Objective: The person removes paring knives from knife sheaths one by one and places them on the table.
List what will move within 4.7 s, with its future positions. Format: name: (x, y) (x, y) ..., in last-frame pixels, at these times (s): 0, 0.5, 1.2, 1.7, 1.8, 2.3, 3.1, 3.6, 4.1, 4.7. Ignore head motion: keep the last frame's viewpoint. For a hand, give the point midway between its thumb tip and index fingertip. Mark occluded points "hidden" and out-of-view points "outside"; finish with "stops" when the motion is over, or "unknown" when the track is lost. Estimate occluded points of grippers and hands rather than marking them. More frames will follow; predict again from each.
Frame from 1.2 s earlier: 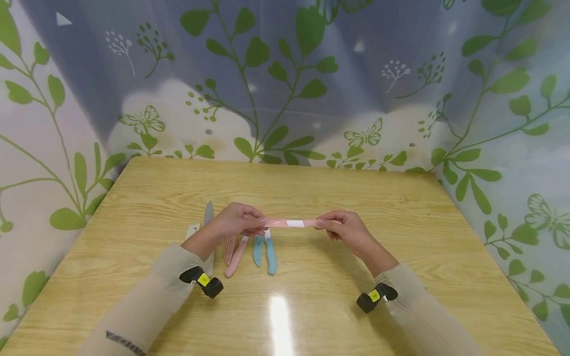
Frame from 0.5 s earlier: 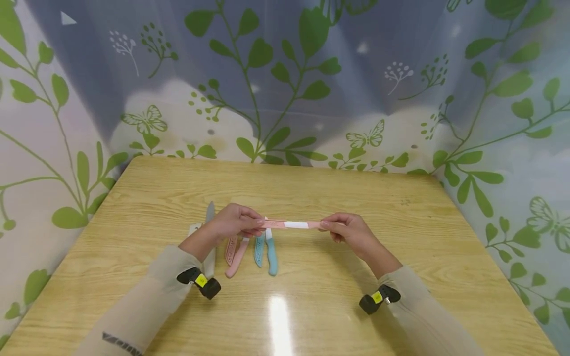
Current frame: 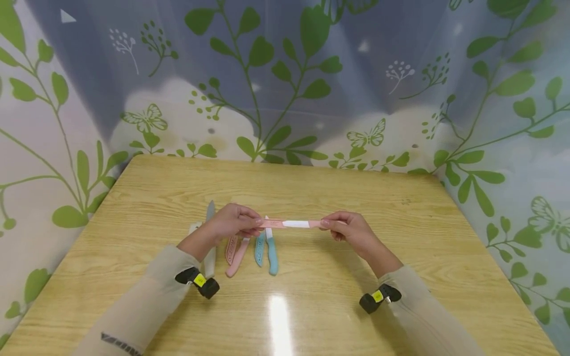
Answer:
pink paring knife with white blade: (312, 223) (316, 221) (321, 214) (324, 205) (325, 205) (330, 204) (323, 210) (320, 211) (315, 218) (306, 228)
pink knife sheath: (269, 223) (266, 222) (266, 217) (269, 221) (269, 221) (266, 217) (273, 215) (284, 219) (289, 223) (287, 231)
left hand: (264, 219) (260, 218) (261, 214) (262, 215) (263, 217) (266, 217) (274, 214) (283, 218) (287, 223) (285, 228)
right hand: (320, 220) (325, 218) (329, 211) (330, 210) (329, 210) (328, 212) (319, 218) (317, 221) (313, 226) (304, 235)

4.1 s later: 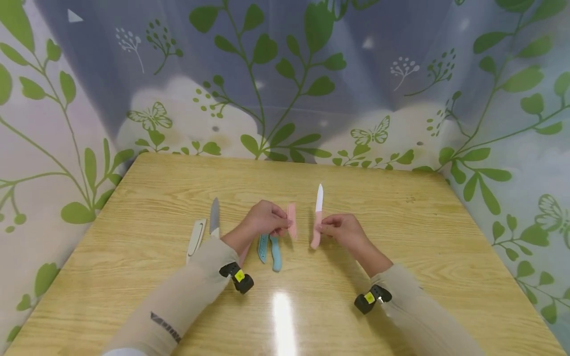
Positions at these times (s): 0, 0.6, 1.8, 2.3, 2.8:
pink paring knife with white blade: (318, 216) (309, 225) (303, 235) (302, 237) hidden
pink knife sheath: (292, 221) (290, 228) (289, 240) (291, 244) hidden
left hand: (290, 220) (288, 225) (287, 233) (289, 235) unknown
right hand: (316, 224) (307, 232) (304, 238) (303, 238) unknown

